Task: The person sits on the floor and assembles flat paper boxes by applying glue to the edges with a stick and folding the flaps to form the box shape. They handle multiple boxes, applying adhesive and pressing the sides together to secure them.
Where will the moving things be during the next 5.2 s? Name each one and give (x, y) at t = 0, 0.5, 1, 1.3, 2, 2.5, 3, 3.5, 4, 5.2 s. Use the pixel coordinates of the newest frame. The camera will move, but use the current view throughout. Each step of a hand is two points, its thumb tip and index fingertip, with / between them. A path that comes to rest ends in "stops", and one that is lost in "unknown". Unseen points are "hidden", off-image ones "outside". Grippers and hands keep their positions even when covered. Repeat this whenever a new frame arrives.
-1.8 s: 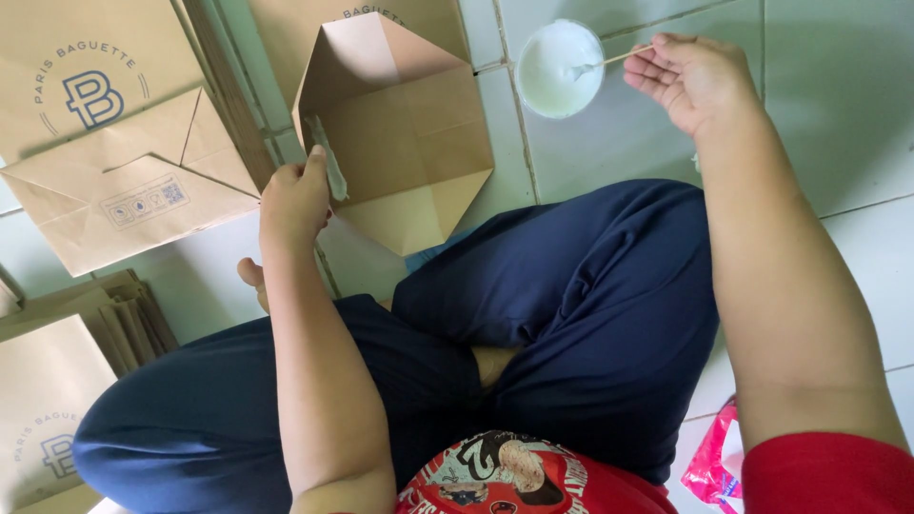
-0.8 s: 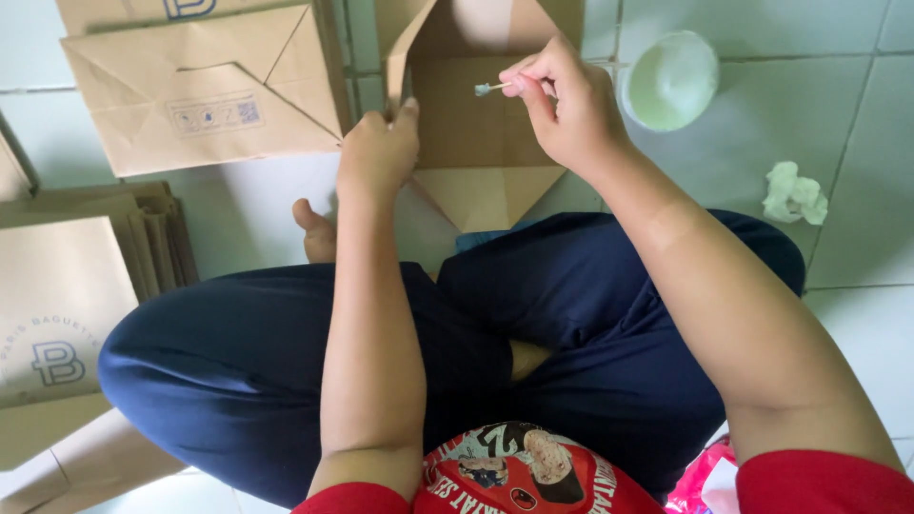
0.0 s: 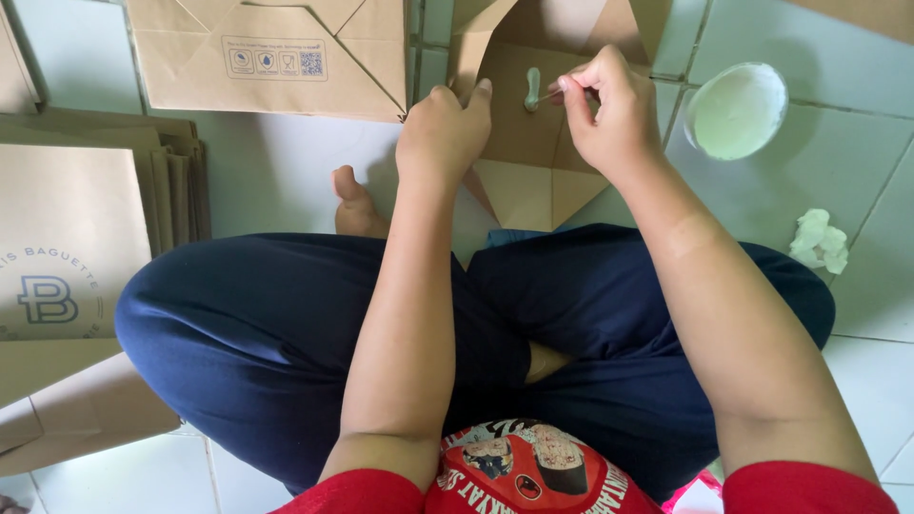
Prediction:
brown paper bag with unfinished bottom flaps: (550, 79) (545, 81) (539, 83) (538, 86) (541, 86) (540, 87) (540, 89) (542, 87) (542, 89) (581, 66)
thin wooden glue stick: (554, 94) (543, 111) (559, 65) (552, 78) (538, 127) (560, 88) (544, 107) (565, 75) (546, 123) (800, 105)
left hand: (483, 85)/(457, 113) (482, 86)/(455, 113) (460, 119)/(455, 123) (459, 119)/(453, 118) (459, 122)/(454, 117) (459, 122)/(456, 122) (458, 121)/(455, 122) (457, 122)/(455, 121) (458, 121)/(453, 121) (473, 103)/(476, 111)
right hand: (568, 77)/(581, 92) (552, 92)/(564, 106) (588, 59)/(595, 73) (575, 73)/(582, 86) (549, 109)/(562, 118) (587, 63)/(596, 72) (564, 86)/(579, 96) (597, 53)/(605, 64) (560, 100)/(578, 110) (899, 101)/outside

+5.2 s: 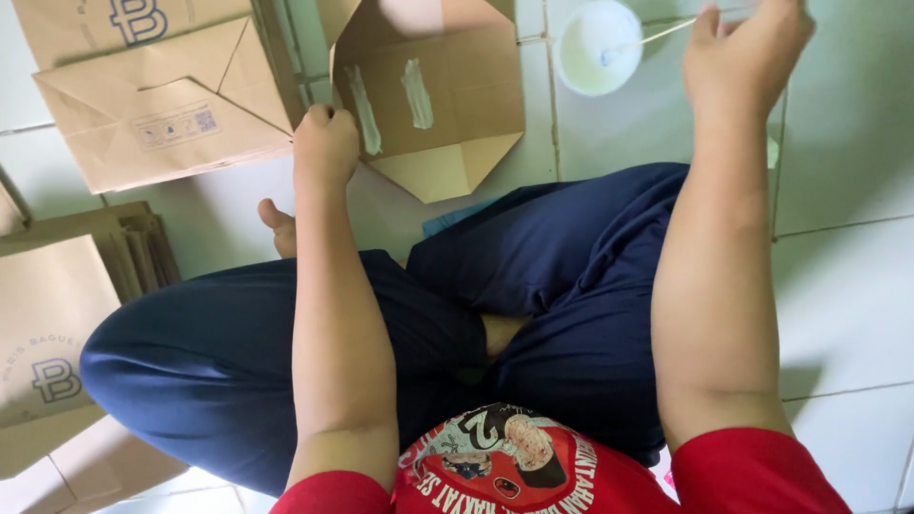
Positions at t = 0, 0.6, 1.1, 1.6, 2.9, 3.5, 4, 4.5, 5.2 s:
brown paper bag with unfinished bottom flaps: (421, 69) (418, 71) (408, 74) (409, 79) (412, 85) (425, 51) (424, 41) (427, 60) (399, 73)
thin wooden glue stick: (654, 37) (618, 52) stops
left hand: (336, 128)/(347, 134) (336, 140)/(344, 135) (332, 146)/(347, 144) (331, 150)/(347, 146) (352, 139)/(345, 118) (391, 110)/(362, 59) (392, 106)/(369, 54) (401, 125)/(383, 76) (465, 136)/(460, 126)
right hand: (718, 5)/outside (447, 174)/(419, 56) (446, 166)/(422, 57) (444, 169)/(427, 52) (453, 92)/(437, 53) (458, 103)/(446, 38) (452, 105)/(445, 38) (454, 136)/(448, 61) (487, 157)/(484, 101)

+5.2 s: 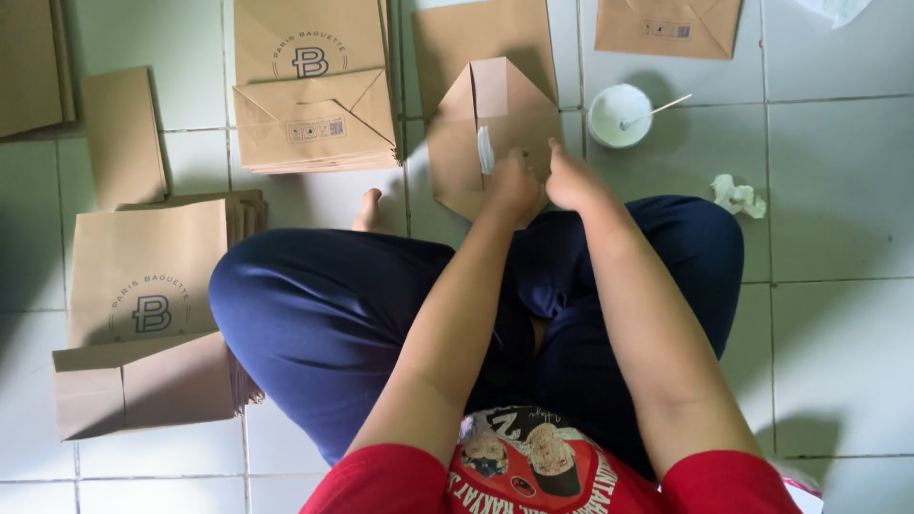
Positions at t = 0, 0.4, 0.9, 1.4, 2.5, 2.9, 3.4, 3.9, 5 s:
brown paper bag with unfinished bottom flaps: (491, 117) (490, 114) (475, 100) (469, 78) (481, 70) (504, 71) (508, 76) (505, 79) (509, 94)
thin wooden glue stick: (658, 110) (658, 110) (658, 110) (658, 110) (658, 110) (660, 82) (645, 74) (657, 84) (673, 110)
left hand: (531, 172)/(526, 167) (523, 188)/(517, 160) (520, 131)/(503, 124) (531, 103)/(537, 97) (593, 122)/(549, 106) (602, 133)/(572, 106) (597, 139)/(577, 115) (595, 145)/(577, 117) (604, 169)/(574, 136)
right hand: (554, 177)/(553, 141) (559, 170)/(555, 147) (552, 145)/(545, 127) (544, 124)/(537, 116) (708, 71)/(706, 65) (678, 84)/(679, 91) (655, 83)/(655, 80) (676, 95)/(683, 87) (695, 115)/(692, 113)

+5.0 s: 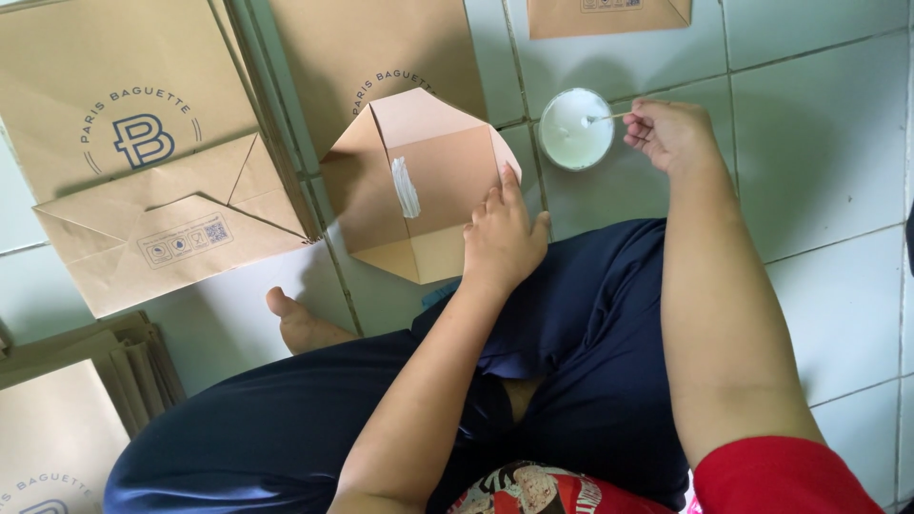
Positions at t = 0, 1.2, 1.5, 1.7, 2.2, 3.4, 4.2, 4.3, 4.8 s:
brown paper bag with unfinished bottom flaps: (411, 137) (445, 149) stops
thin wooden glue stick: (613, 116) (493, 154) (495, 150) (496, 160) (499, 180) (501, 179) (511, 194) (510, 193) (508, 181)
left hand: (546, 218)/(504, 174) (568, 224)/(533, 177) (569, 223)/(529, 179) (569, 230)/(542, 196) stops
right hand: (635, 107)/(631, 104) (515, 145)/(510, 155) (521, 145)/(507, 154) (517, 153)/(504, 162) (514, 167)/(516, 184) (515, 169)/(517, 190) (517, 182)/(514, 199) (518, 179)/(517, 196) (519, 173)/(521, 192)

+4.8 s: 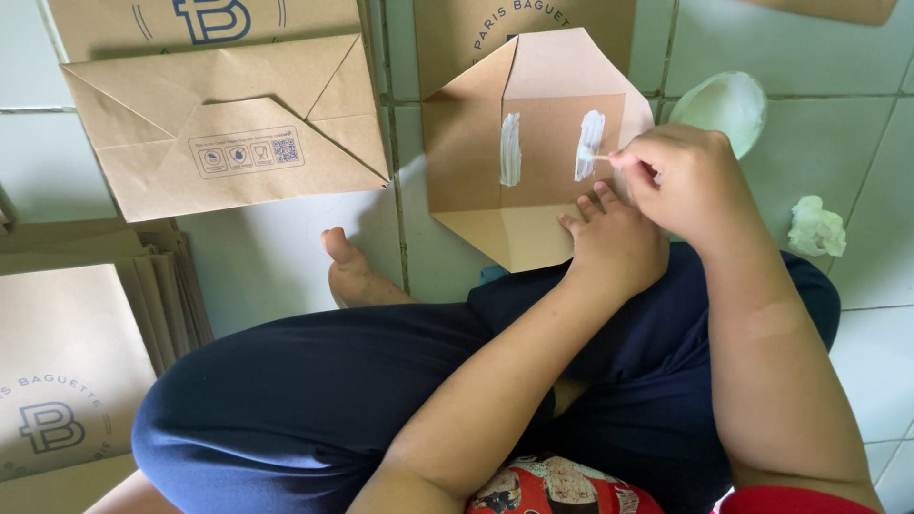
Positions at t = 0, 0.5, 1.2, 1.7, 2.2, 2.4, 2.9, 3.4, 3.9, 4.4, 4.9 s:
brown paper bag with unfinished bottom flaps: (534, 103) (532, 91) (537, 87) (541, 94) (521, 62) (515, 58) (512, 65) (509, 62) (529, 61) (544, 46) (533, 52)
thin wooden glue stick: (606, 157) (756, 85) (706, 107) (737, 92) (737, 92) (737, 92) (737, 92) (737, 92) (737, 92) (767, 77) (767, 66)
left hand: (657, 226)/(630, 176) (650, 210)/(615, 154) (578, 156)/(566, 131) (449, 102)/(468, 58) (466, 97)/(474, 37) (471, 97)/(471, 37) (460, 75)/(471, 1) (448, 85)/(466, 0) (472, 94)/(459, 24) (491, 107)/(458, 47) (484, 110)/(453, 49)
right hand: (637, 155)/(635, 179) (830, 81)/(841, 90) (798, 98)/(794, 98) (612, 105)/(605, 45) (532, 88)/(568, 15) (534, 89)/(557, 16) (518, 62)/outside (513, 95)/(548, 23) (641, 119)/(643, 94) (779, 104)/(796, 87) (807, 71)/(798, 80)

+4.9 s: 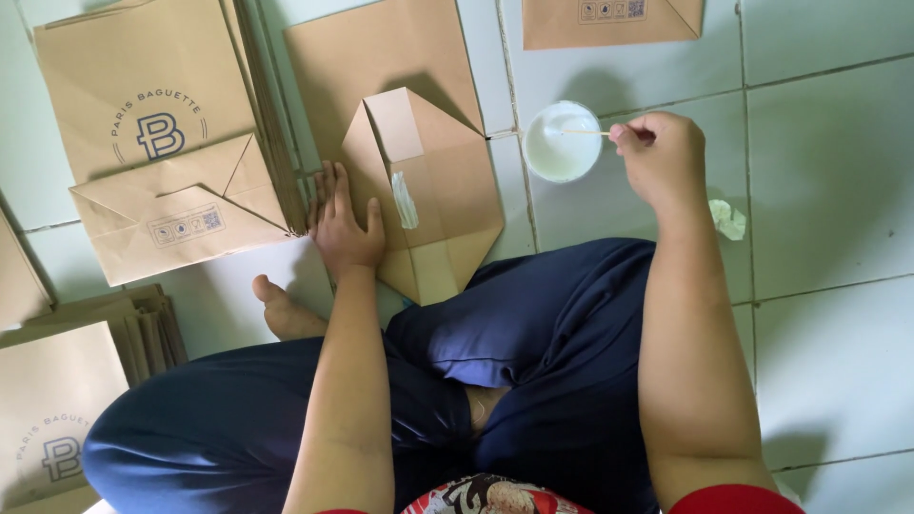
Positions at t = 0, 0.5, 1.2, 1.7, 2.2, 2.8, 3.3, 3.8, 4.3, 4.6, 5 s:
thin wooden glue stick: (588, 133) (571, 151) (561, 135) (393, 154) (375, 161) (384, 130) (368, 172) (375, 146) (346, 174) (364, 150) (381, 117)
left hand: (374, 204)/(336, 165) (354, 206)/(333, 168) (348, 220)/(323, 193) (344, 209)/(305, 176) (348, 207)/(339, 192) (348, 209)/(326, 183) (358, 211)/(345, 196) (346, 211)/(326, 189) (345, 212)/(334, 194) stops
right hand: (618, 132)/(617, 139) (614, 141)/(606, 163) (604, 138)/(597, 157) (423, 153)/(426, 164) (398, 156)/(401, 167) (412, 132)/(409, 146) (392, 172)/(393, 181) (400, 147)/(405, 164) (364, 173)/(384, 192) (386, 152)/(400, 171) (416, 124)/(426, 152)

